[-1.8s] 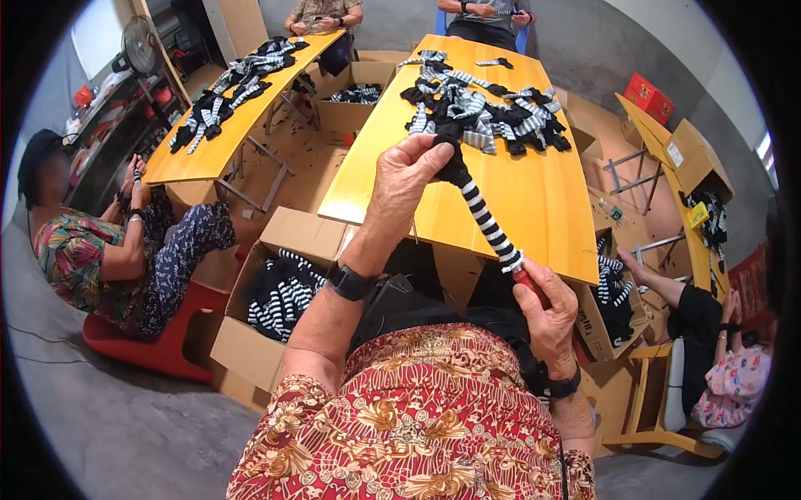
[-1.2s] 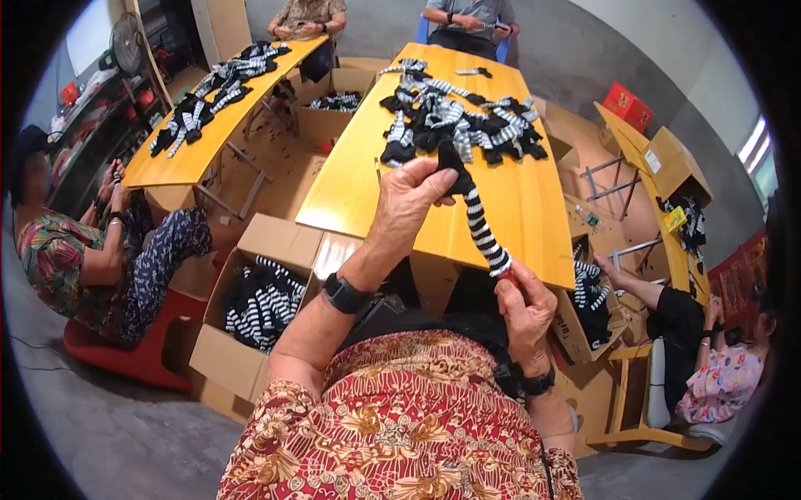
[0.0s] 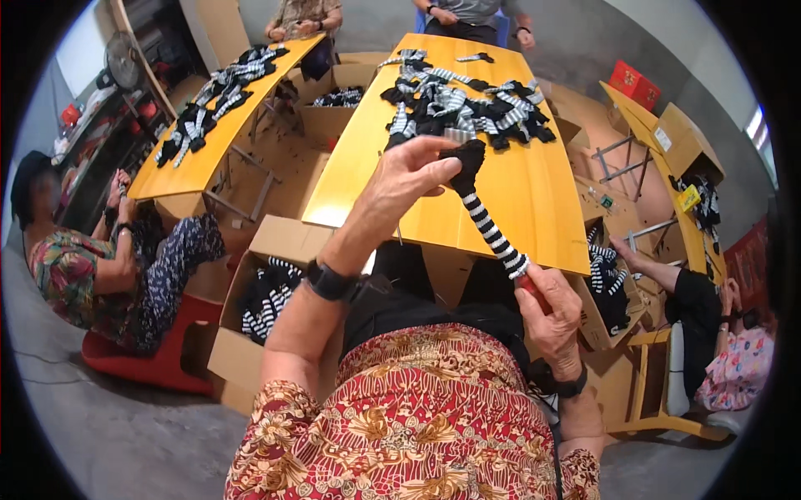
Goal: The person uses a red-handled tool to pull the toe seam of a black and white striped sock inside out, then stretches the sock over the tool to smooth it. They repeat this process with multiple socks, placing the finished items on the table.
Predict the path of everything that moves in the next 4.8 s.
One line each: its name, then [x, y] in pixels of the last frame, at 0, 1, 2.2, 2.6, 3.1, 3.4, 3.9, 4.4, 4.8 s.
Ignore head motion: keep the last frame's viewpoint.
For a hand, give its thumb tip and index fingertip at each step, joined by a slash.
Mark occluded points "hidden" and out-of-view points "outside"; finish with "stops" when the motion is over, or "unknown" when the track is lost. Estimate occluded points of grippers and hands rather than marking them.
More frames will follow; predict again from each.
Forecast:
black and white striped sock: [478, 210] [487, 206] [480, 217] [492, 206] [469, 203] [474, 201] [468, 207] [495, 199] [478, 191]
red-handled screwdriver: [527, 285] [529, 281] [526, 288] [528, 281] [531, 275] [532, 274] [524, 282] [528, 274] [521, 269]
left hand: [457, 158]/[460, 158] [453, 172]/[449, 161] [451, 169]/[455, 172] [465, 166]/[466, 172] [425, 146]/[445, 145] [425, 147]/[449, 149] [419, 145]/[449, 142] [461, 162]/[477, 152] [443, 147]/[457, 143]
right hand: [524, 292]/[530, 263] [525, 288]/[531, 264] [527, 292]/[532, 264] [525, 290]/[531, 263] [533, 284]/[530, 257] [535, 286]/[532, 260] [529, 292]/[525, 264] [530, 280]/[532, 253] [516, 276]/[523, 250]

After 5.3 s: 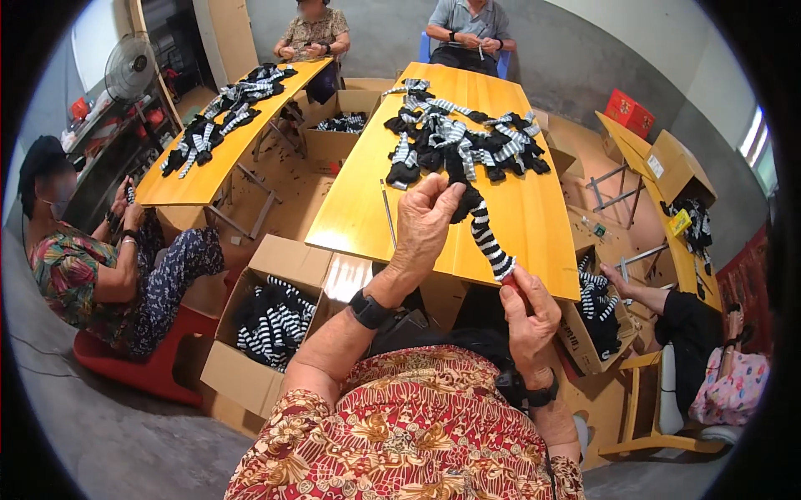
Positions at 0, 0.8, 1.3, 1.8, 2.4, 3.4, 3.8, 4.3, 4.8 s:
black and white striped sock: [478, 215] [479, 251] [493, 243] [477, 235] [486, 241] [462, 243] [398, 208] [383, 239] [411, 255]
red-handled screwdriver: [511, 282] [528, 316] [528, 318] [518, 307] [522, 314] [500, 301] [505, 287] [450, 213] [419, 192]
left hand: [460, 189]/[458, 200] [431, 211]/[435, 207] [454, 206]/[462, 209] [440, 198]/[445, 184] [460, 213]/[464, 211] [429, 212]/[430, 203] [369, 180]/[370, 175] [366, 202]/[365, 194] [410, 217]/[409, 211]
right hand: [508, 292]/[515, 271] [535, 321]/[524, 298] [534, 322]/[528, 295] [519, 317]/[521, 291] [528, 316]/[520, 291] [501, 310]/[504, 286] [530, 315]/[526, 296] [464, 233]/[462, 222] [442, 212]/[433, 209]

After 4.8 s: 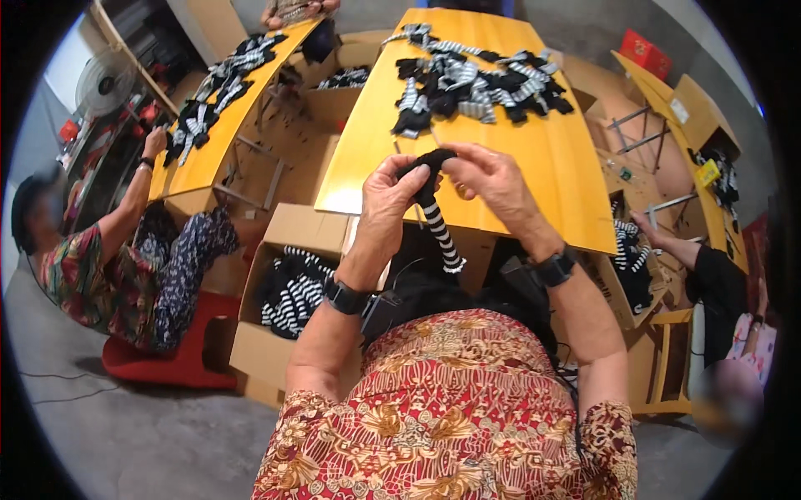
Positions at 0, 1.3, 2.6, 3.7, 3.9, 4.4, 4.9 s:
black and white striped sock: [431, 210] [469, 188] hidden hidden hidden hidden hidden
red-handled screwdriver: [434, 137] [434, 137] [477, 152] [458, 134] [482, 165] [532, 201] [517, 197]
black and white striped sock: [414, 120] [414, 120] [414, 120] [414, 120] [435, 154] [479, 168] [462, 150]
black and white striped sock: [407, 101] [407, 101] [407, 101] [407, 101] [425, 128] [436, 141] [436, 141]
left hand: [426, 166]/[425, 160] [474, 206]/[478, 204] [300, 258]/[295, 254] [416, 176]/[416, 175] [417, 167]/[414, 158] [440, 152]/[437, 141] [451, 159]/[446, 149]
right hand: [463, 158]/[452, 155] [486, 151]/[484, 153] [493, 167]/[490, 158] [482, 147]/[480, 145] [512, 177]/[508, 174] [564, 222]/[556, 213] [536, 220]/[531, 208]

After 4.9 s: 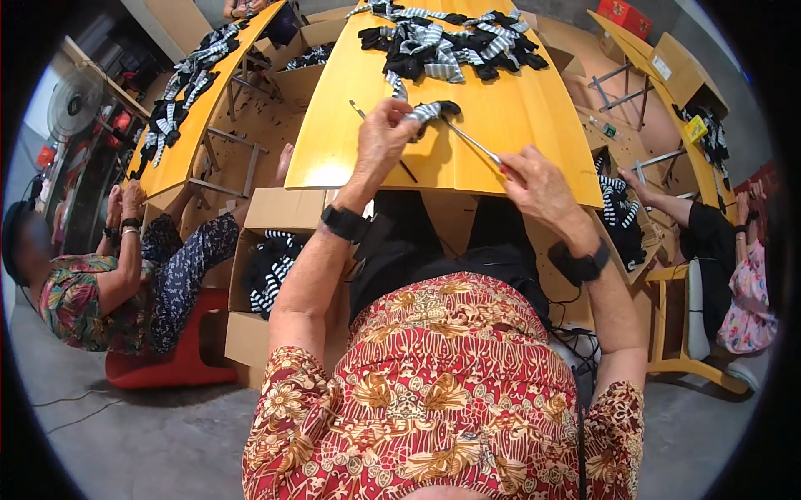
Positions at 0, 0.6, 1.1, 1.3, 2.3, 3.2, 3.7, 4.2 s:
red-handled screwdriver: [488, 154] [421, 115] stops
black and white striped sock: [425, 112] [431, 145] [468, 148] [502, 126] [477, 158] [489, 99] [487, 101] [502, 156]
left hand: [416, 123]/[410, 113] [414, 132]/[430, 126] [478, 151]/[473, 133] [503, 134]/[504, 126] [485, 177]/[482, 178] [484, 74]/[481, 64] [487, 81]/[481, 70] [496, 123]/[491, 114]
right hand: [511, 176]/[505, 164] [445, 154]/[444, 129] [485, 149]/[485, 148] [513, 135]/[510, 130] [493, 177]/[495, 173] [510, 77]/[507, 74] [499, 79]/[492, 74] [509, 124]/[505, 124]

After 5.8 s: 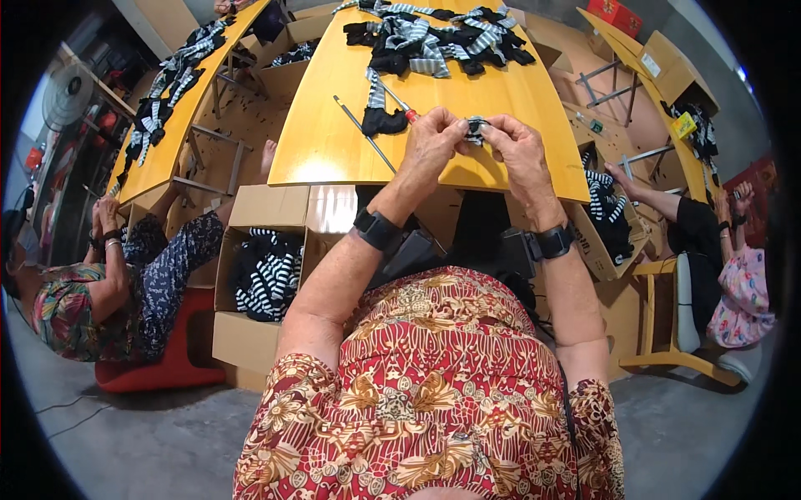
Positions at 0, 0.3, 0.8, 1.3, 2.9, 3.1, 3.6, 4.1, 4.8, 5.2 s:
left hand: [469, 121]/[466, 132] [458, 115]/[454, 125] [461, 129]/[459, 127] [467, 134]/[472, 137] [464, 138]/[461, 135] [469, 142]/[465, 140] [476, 133]/[474, 134] [458, 129]/[459, 131] [457, 130]/[455, 132] [454, 125]/[450, 128]

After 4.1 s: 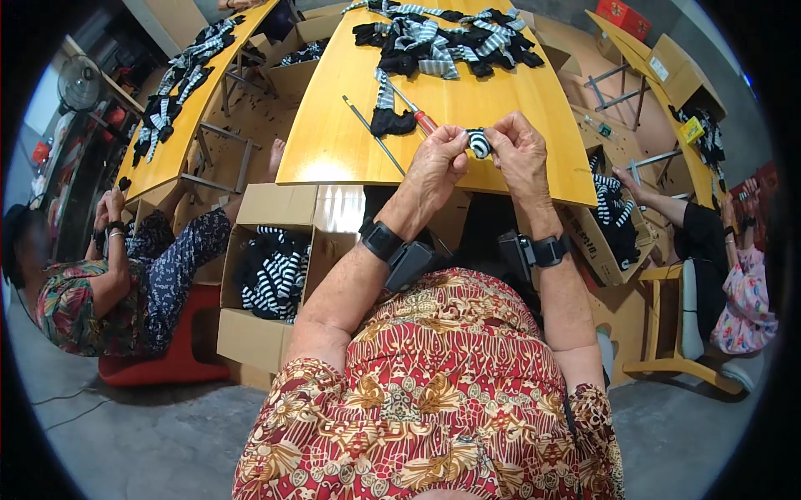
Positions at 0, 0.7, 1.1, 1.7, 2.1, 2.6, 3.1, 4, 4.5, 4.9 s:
black and white striped sock: [478, 142] [474, 136] [473, 137] [475, 129] [481, 129] [482, 134] [461, 144] [477, 149] [471, 159] [486, 149]
left hand: [466, 131]/[468, 133] [466, 131]/[463, 134] [462, 127]/[459, 130] [466, 127]/[461, 126] [470, 129]/[461, 128] [468, 129]/[466, 130] [453, 128]/[449, 131] [462, 131]/[472, 131] [454, 141]/[462, 119] [457, 152]/[471, 111]
right hand: [489, 127]/[494, 136] [486, 136]/[487, 135] [487, 131]/[488, 128] [497, 124]/[499, 123] [494, 121]/[497, 121] [487, 119]/[488, 121] [478, 130]/[480, 132] [475, 113]/[474, 119] [464, 117]/[464, 128] [457, 136]/[450, 136]

